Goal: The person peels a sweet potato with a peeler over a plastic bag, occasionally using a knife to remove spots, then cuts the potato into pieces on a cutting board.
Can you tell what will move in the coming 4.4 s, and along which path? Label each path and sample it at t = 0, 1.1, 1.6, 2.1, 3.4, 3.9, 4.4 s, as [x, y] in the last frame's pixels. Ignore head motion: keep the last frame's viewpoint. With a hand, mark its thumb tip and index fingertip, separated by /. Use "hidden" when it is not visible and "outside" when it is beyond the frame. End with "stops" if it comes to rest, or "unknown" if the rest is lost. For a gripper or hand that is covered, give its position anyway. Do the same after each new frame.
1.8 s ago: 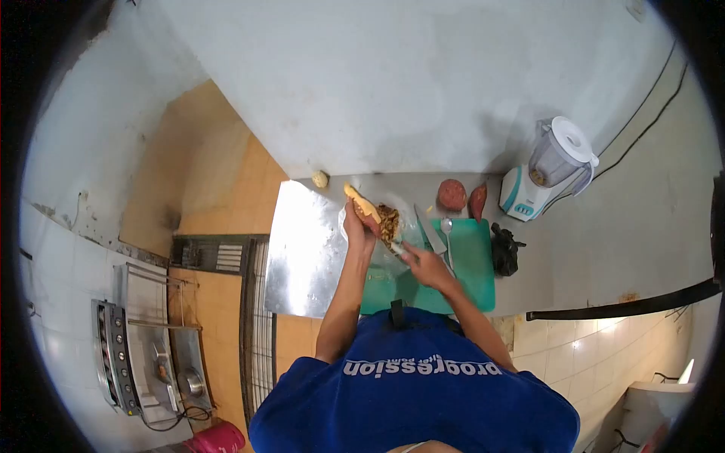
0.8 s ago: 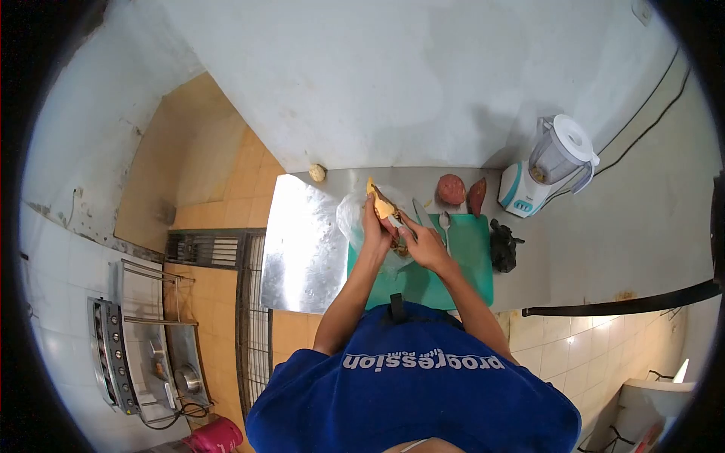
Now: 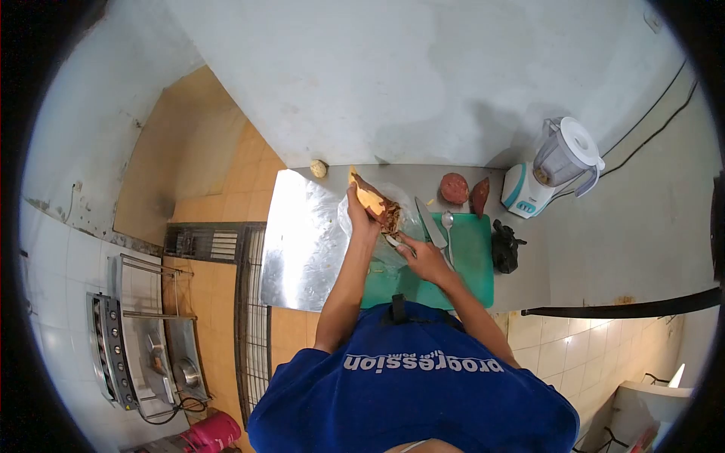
long partly peeled sweet potato: [369, 197] [384, 208] [391, 208] [378, 204] [393, 215] stops
white vegetable peeler: [397, 243] [397, 229] [404, 229] [402, 221] [412, 211] [403, 219] [400, 227]
left hand: [354, 182]/[366, 182] [373, 194]/[380, 193] [379, 193]/[385, 193] [363, 188]/[369, 189] [378, 193]/[394, 193] [378, 199]/[390, 201] [375, 199]/[392, 201]
right hand: [399, 245]/[400, 229] [402, 231]/[405, 219] [408, 234]/[413, 222] [404, 223]/[407, 213] [414, 213]/[416, 199] [405, 222]/[406, 207] [403, 229]/[406, 211]

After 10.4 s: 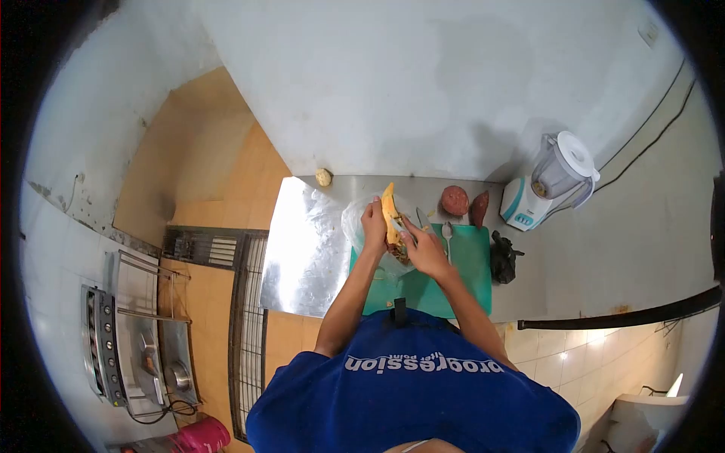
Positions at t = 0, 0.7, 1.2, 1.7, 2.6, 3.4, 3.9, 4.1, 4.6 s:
long partly peeled sweet potato: [391, 214] [389, 213] [389, 218] [386, 221] [385, 222] [376, 229] [375, 223] [365, 226] [371, 246]
white vegetable peeler: [401, 228] [399, 227] [406, 221] [409, 228] [426, 229] [405, 249] [405, 256] [402, 258] [416, 245]
left hand: [375, 196]/[387, 203] [372, 195]/[383, 206] [373, 197]/[387, 201] [371, 203]/[384, 206] [382, 221]/[376, 210] [371, 227]/[363, 217] [367, 217]/[361, 215] [344, 215]/[352, 220] [345, 223]/[359, 227]
right hand: [404, 232]/[405, 216] [403, 232]/[405, 218] [408, 226]/[409, 215] [412, 234]/[413, 220] [421, 229]/[432, 210] [405, 252]/[409, 253] [407, 257]/[411, 256] [404, 259]/[409, 256] [418, 246]/[417, 243]

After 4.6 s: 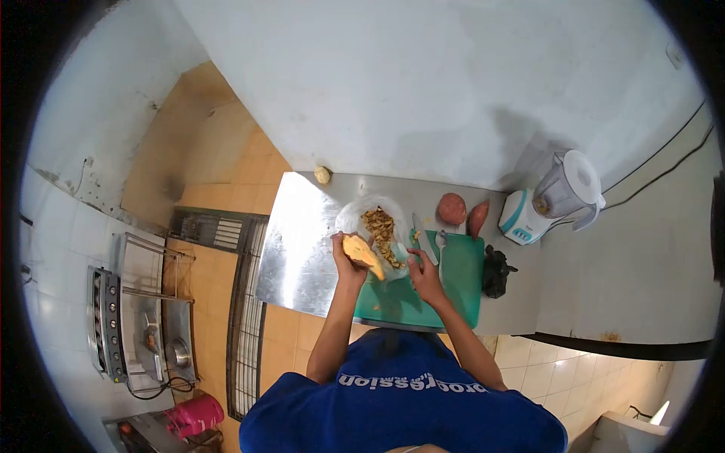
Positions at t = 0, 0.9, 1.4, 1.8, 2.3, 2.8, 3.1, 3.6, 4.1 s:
long partly peeled sweet potato: [360, 253] [369, 252] [368, 242] [378, 245] [383, 238] [382, 232] [384, 229] [383, 230] [376, 225]
white vegetable peeler: [406, 254] [381, 263] [386, 268] [397, 262] [398, 248] [393, 240] [392, 244] [390, 249] [396, 240]
left hand: [336, 228]/[350, 232] [360, 226]/[369, 231] [354, 214]/[366, 216] [358, 216]/[373, 215] [366, 209]/[378, 214] [365, 204]/[375, 205] [370, 206]/[380, 207] [368, 206]/[378, 207] [356, 195]/[368, 202]
right hand: [407, 257]/[408, 251] [381, 270]/[379, 249] [388, 275]/[389, 252] [404, 270]/[402, 247] [404, 257]/[400, 233] [399, 250]/[394, 228] [400, 252]/[395, 230] [400, 256]/[392, 236] [404, 251]/[398, 230]

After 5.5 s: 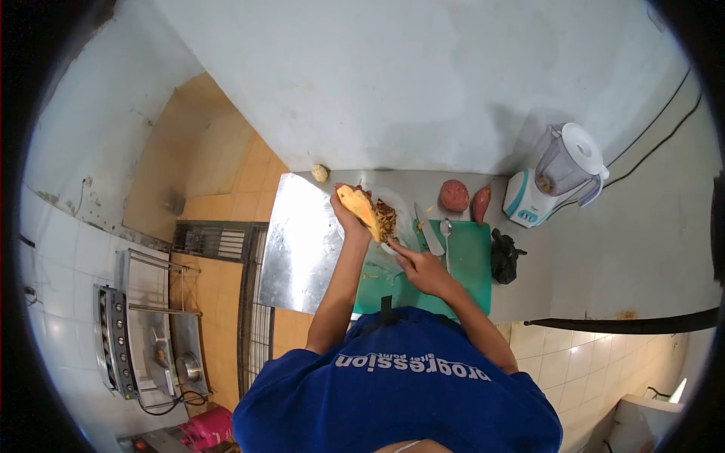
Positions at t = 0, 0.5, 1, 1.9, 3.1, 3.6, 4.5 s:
long partly peeled sweet potato: [359, 208] [365, 214] [372, 217] [370, 215] [356, 206] [371, 218] [356, 210]
white vegetable peeler: [391, 250] [389, 243] [389, 228] [391, 221] [393, 252] [389, 227] [390, 248]
left hand: [331, 189]/[348, 184] [345, 187]/[359, 188] [355, 188]/[367, 188] [346, 185]/[360, 186] [329, 184]/[344, 183] [349, 189]/[361, 187] [331, 187]/[344, 186]
right hand: [401, 256]/[392, 235] [398, 249]/[388, 228] [397, 234]/[390, 213] [399, 229]/[395, 208] [401, 256]/[394, 238] [393, 233]/[388, 215] [397, 252]/[390, 235]

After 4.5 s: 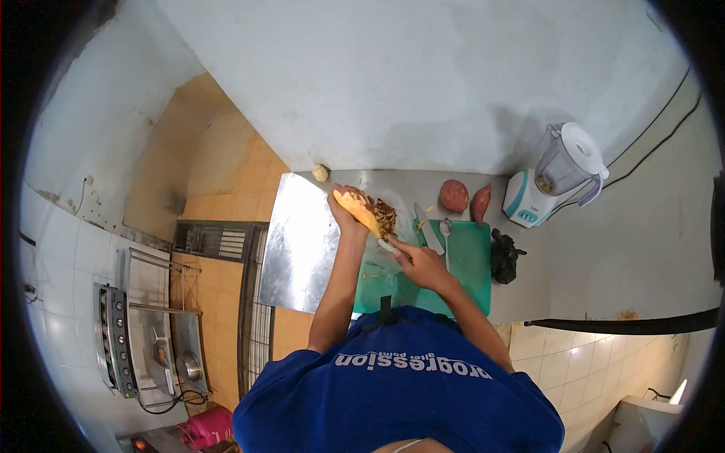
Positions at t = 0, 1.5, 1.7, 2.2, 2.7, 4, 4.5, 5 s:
long partly peeled sweet potato: [356, 210] [367, 246] [368, 246] [370, 245] [369, 248] [368, 251] [370, 242] [371, 222]
white vegetable peeler: [390, 247] [410, 255] [408, 255] [413, 246] [410, 257] [400, 250] [399, 247] [388, 223]
left hand: [331, 187]/[344, 185] [348, 217]/[358, 220] [348, 218]/[359, 222] [354, 214]/[362, 218] [355, 215]/[363, 223] [362, 218]/[371, 224] [359, 209]/[368, 215] [366, 190]/[367, 194]
right hand: [396, 252]/[390, 234] [408, 254]/[418, 257] [407, 249]/[415, 255] [410, 234]/[412, 257] [410, 252]/[424, 260] [407, 236]/[392, 268] [402, 249]/[397, 234] [388, 227]/[389, 201]

